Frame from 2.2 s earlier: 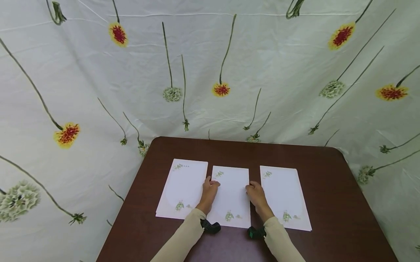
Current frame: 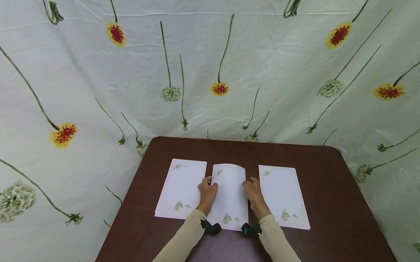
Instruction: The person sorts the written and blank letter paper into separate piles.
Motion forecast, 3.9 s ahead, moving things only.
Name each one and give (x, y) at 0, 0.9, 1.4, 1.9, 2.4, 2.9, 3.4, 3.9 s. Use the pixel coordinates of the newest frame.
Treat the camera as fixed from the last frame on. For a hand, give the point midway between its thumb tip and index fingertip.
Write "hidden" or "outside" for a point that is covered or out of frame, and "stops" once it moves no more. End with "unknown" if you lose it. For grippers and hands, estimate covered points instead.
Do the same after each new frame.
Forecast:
blank floral letter paper sheet: (229, 196) (234, 195) (245, 192) (263, 190) (272, 192) (276, 194) stops
left hand: (206, 180) (207, 179) (220, 173) (235, 176) (243, 181) (248, 183) (250, 185) (252, 186)
right hand: (240, 180) (245, 178) (257, 176) (274, 174) (282, 176) (285, 177) (288, 178) (287, 180)

